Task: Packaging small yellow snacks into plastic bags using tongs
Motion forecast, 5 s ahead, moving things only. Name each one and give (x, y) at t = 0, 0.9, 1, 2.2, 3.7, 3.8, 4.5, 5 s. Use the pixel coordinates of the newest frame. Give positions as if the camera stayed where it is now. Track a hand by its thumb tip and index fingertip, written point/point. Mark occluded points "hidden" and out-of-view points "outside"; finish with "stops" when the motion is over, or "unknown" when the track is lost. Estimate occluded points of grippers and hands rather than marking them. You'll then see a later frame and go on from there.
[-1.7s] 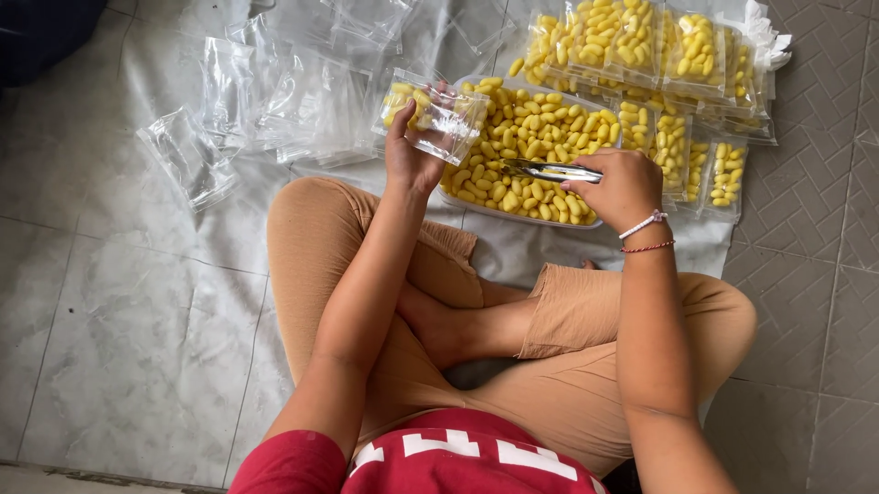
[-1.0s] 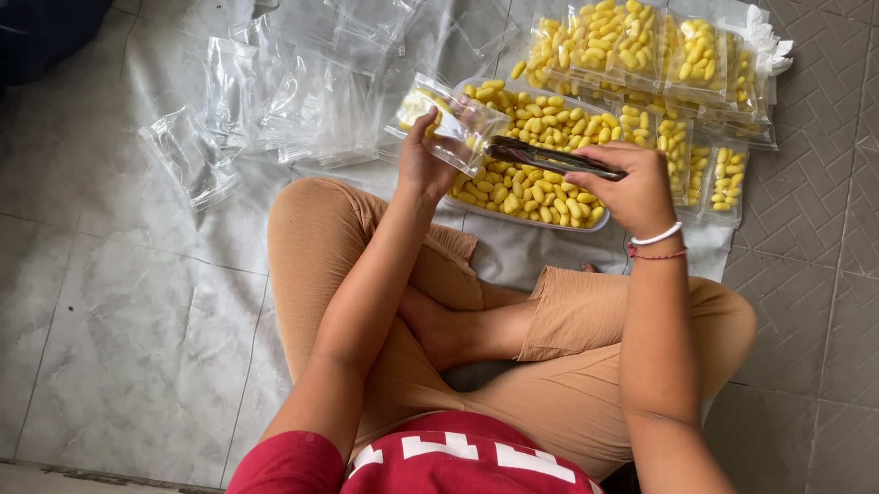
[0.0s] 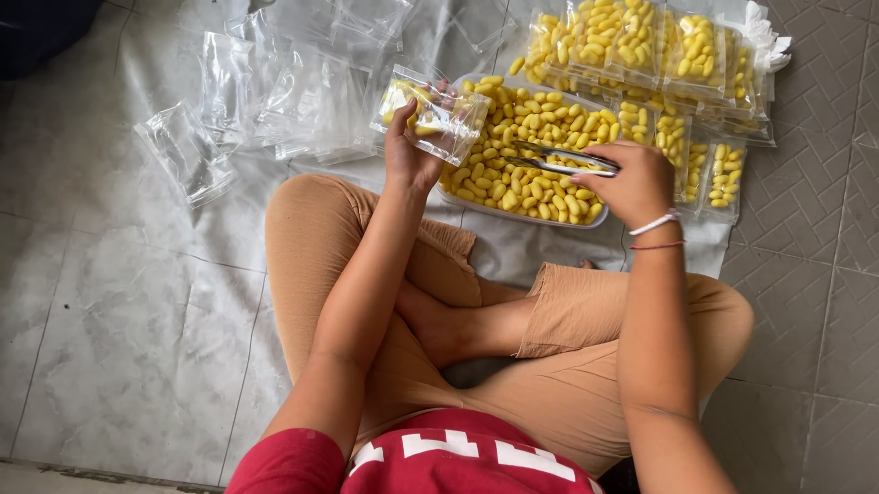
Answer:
metal tongs: (563, 161) (562, 166) (564, 163) (555, 148) (520, 141) (514, 139) (561, 145) (573, 145)
clear plastic bag of yellow snacks: (431, 115) (448, 122) (454, 121) (437, 118) (452, 120) (448, 120) (424, 112) (427, 115)
left hand: (416, 90)/(428, 88) (438, 108)/(450, 93) (450, 108)/(458, 96) (429, 98)/(441, 101) (444, 113)/(454, 110) (442, 111)/(451, 109) (411, 103)/(420, 101) (423, 99)/(430, 98)
right hand: (578, 178)/(586, 152) (578, 180)/(583, 158) (580, 174)/(584, 157) (560, 164)/(573, 150) (529, 162)/(545, 141) (524, 163)/(542, 140) (576, 168)/(583, 138) (586, 162)/(596, 138)

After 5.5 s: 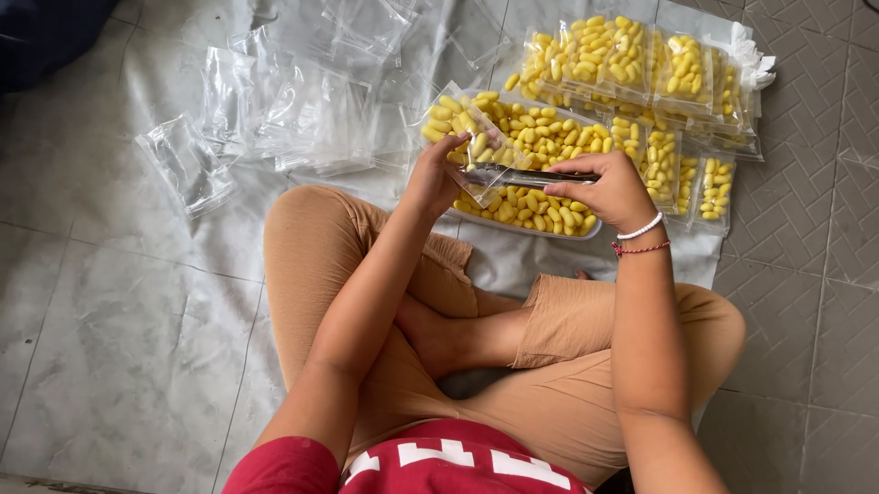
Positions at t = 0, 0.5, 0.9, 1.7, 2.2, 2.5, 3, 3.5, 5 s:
metal tongs: (530, 177) (593, 169) (584, 163) (532, 157) (581, 160) (606, 156) (569, 145) (534, 152) (521, 155)
clear plastic bag of yellow snacks: (464, 140) (439, 132) (446, 132) (429, 130) (425, 127) (428, 127) (431, 128) (434, 134) (441, 131)
left hand: (469, 134)/(470, 126) (434, 117)/(449, 113) (442, 114)/(456, 116) (422, 120)/(431, 122) (418, 111)/(433, 106) (420, 109)/(430, 108) (425, 112)/(437, 111) (426, 121)/(436, 123) (444, 125)/(444, 123)
right hand: (544, 191)/(548, 170) (600, 193)/(611, 160) (597, 181)/(607, 156) (542, 175)/(553, 154) (587, 180)/(603, 157) (615, 175)/(631, 156) (581, 161)/(590, 145) (544, 169)/(555, 153) (532, 178)/(546, 155)

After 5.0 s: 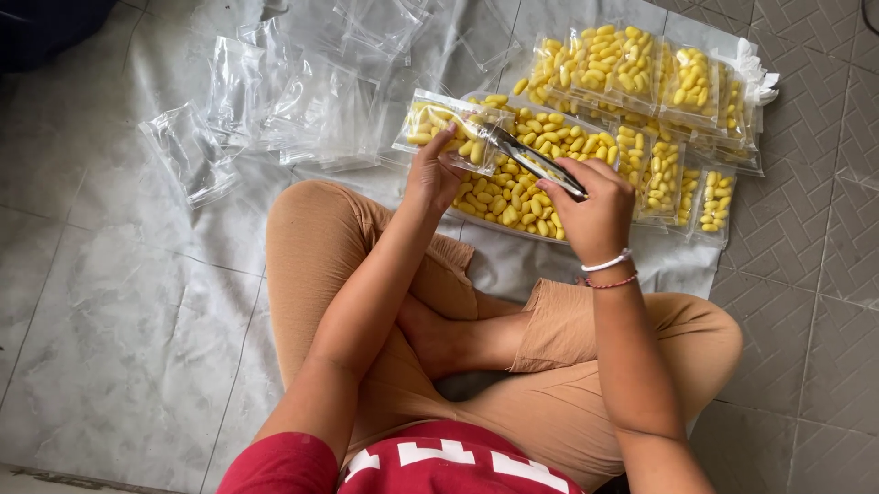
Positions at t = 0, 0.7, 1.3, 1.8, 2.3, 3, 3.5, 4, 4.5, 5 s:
metal tongs: (530, 159) (566, 142) (610, 169) (621, 167) (578, 163) (537, 165) (575, 157) hidden hidden hidden
clear plastic bag of yellow snacks: (449, 132) (441, 126) (435, 121) (435, 123) (454, 130) (444, 123) (440, 120) (471, 135) (496, 152) (494, 151)
left hand: (453, 126)/(452, 124) (451, 127)/(447, 125) (436, 115)/(435, 117) (423, 109)/(434, 114) (458, 126)/(458, 121) (449, 127)/(449, 122) (450, 124)/(446, 113) (481, 134)/(472, 113) (514, 163)/(497, 133) (511, 170)/(492, 146)
right hand: (539, 182)/(555, 160) (583, 167)/(608, 146) (610, 185)/(625, 173) (630, 182)/(642, 165) (575, 181)/(589, 164) (556, 182)/(571, 165) (588, 174)/(601, 158) (526, 160)/(532, 146) (532, 152)/(534, 168) (523, 153)/(527, 169)

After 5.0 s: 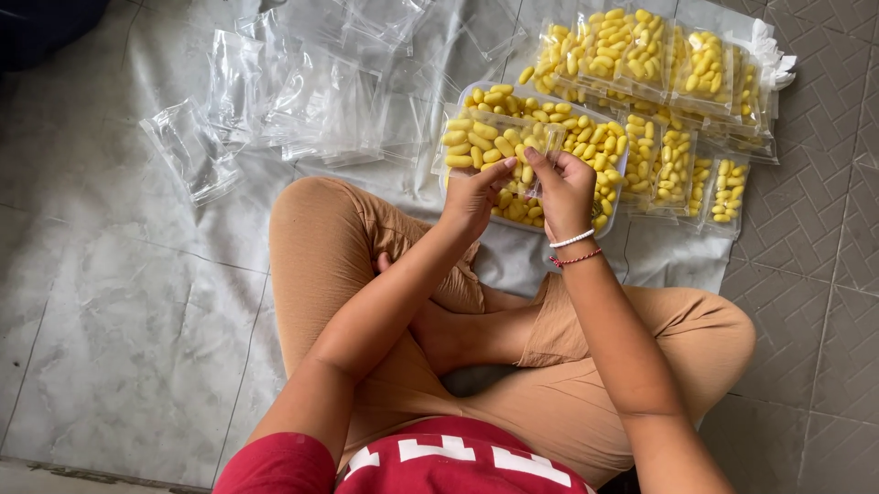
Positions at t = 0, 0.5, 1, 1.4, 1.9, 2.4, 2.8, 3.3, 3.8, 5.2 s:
clear plastic bag of yellow snacks: (497, 145) (498, 153) (491, 151) (506, 162) (497, 228) (494, 224) (492, 220) (494, 216) (502, 215) (501, 214)
left hand: (514, 165)/(495, 140) (517, 164)/(504, 147) (506, 159)/(491, 148) (531, 175)/(542, 190) (521, 199)/(514, 173) (512, 183)/(511, 177) (511, 179)/(509, 174) (512, 177)/(507, 173) (519, 182)/(514, 176) (511, 177)/(507, 172)
right hand: (527, 147)/(531, 163) (531, 149)/(534, 163) (536, 149)/(536, 155) (556, 143)/(560, 151) (521, 191)/(526, 194) (520, 196)/(521, 198) (516, 183)/(516, 183) (513, 182)/(516, 182) (523, 185)/(524, 184) (525, 193)/(527, 188)

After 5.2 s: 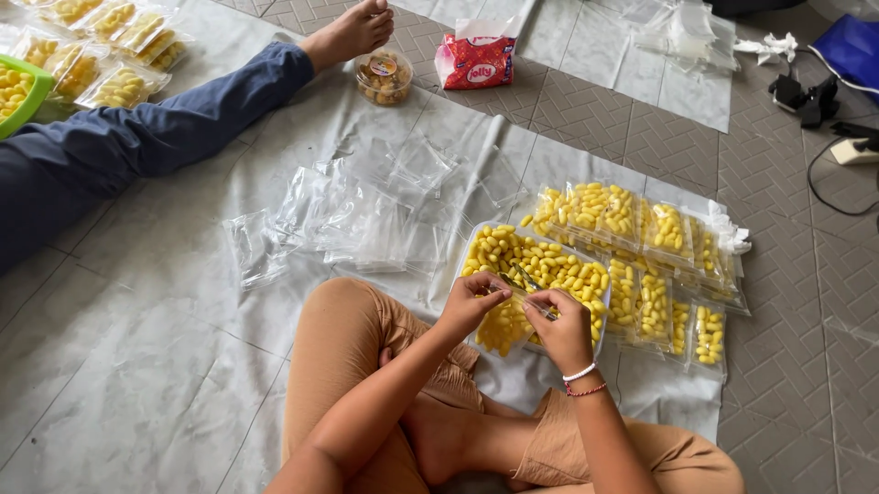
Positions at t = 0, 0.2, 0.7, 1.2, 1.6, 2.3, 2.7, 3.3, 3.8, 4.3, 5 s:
clear plastic bag of yellow snacks: (504, 321) (501, 321) (495, 324) (497, 320) (498, 318) (499, 326) (505, 323) (508, 330) (545, 356) (786, 330) (692, 322)
left hand: (513, 292)/(510, 288) (512, 292)/(510, 287) (513, 293)/(513, 288) (517, 297)/(521, 287) (520, 297)/(520, 291) (519, 303)/(517, 296) (523, 297)/(520, 289) (513, 300)/(510, 298) (536, 315)/(531, 328) (442, 255)/(452, 246) (381, 347)/(355, 301)
right hand: (524, 305)/(526, 301) (525, 304)/(525, 303) (522, 301)/(524, 302) (525, 300)/(527, 302) (519, 300)/(521, 301) (523, 299)/(521, 299) (524, 295)/(522, 294) (532, 309)/(531, 308) (561, 327)/(563, 325) (748, 360)/(762, 362) (667, 343)/(668, 349)

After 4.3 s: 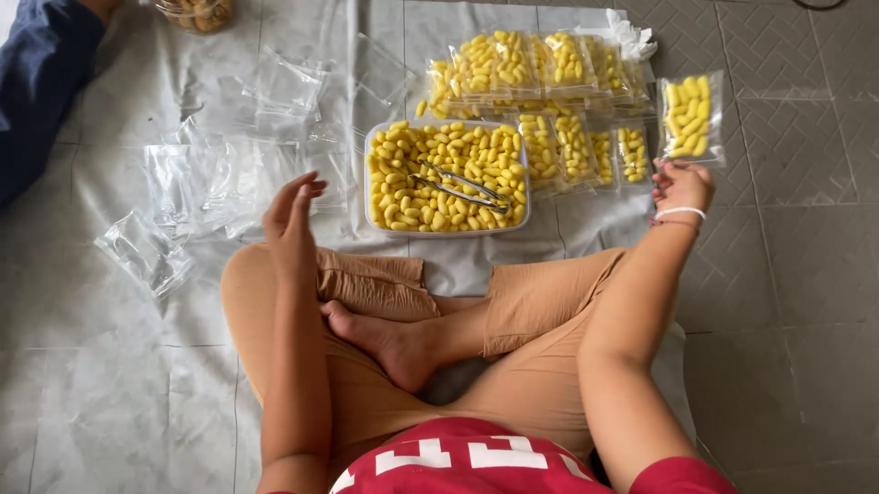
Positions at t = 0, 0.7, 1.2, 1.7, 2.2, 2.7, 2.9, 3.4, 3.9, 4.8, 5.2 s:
clear plastic bag of yellow snacks: (689, 118) (611, 145) (604, 155) stops
empty clear plastic bag: hidden hidden hidden (305, 184) (307, 171) (380, 173) (387, 185) (385, 180) (378, 184) (378, 214) (402, 180)
left hand: (305, 183)/(316, 169) (302, 298)/(254, 266) (297, 297)/(247, 264) (307, 211)/(288, 196) (309, 192)/(308, 194) (381, 212)/(379, 199) (404, 222)/(398, 204) (391, 214)/(396, 204) (398, 216)/(392, 210) (392, 230)/(392, 232) (392, 218)/(386, 241)
right hand: (666, 162)/(678, 158) (597, 175)/(599, 181) (474, 182)/(482, 162) (474, 194)/(485, 169) (467, 181)/(477, 164) (389, 230)/(382, 204) (407, 224)/(399, 202) (397, 221)/(394, 203) (393, 227)/(389, 211) (396, 222)/(382, 212) (431, 185)/(424, 170)

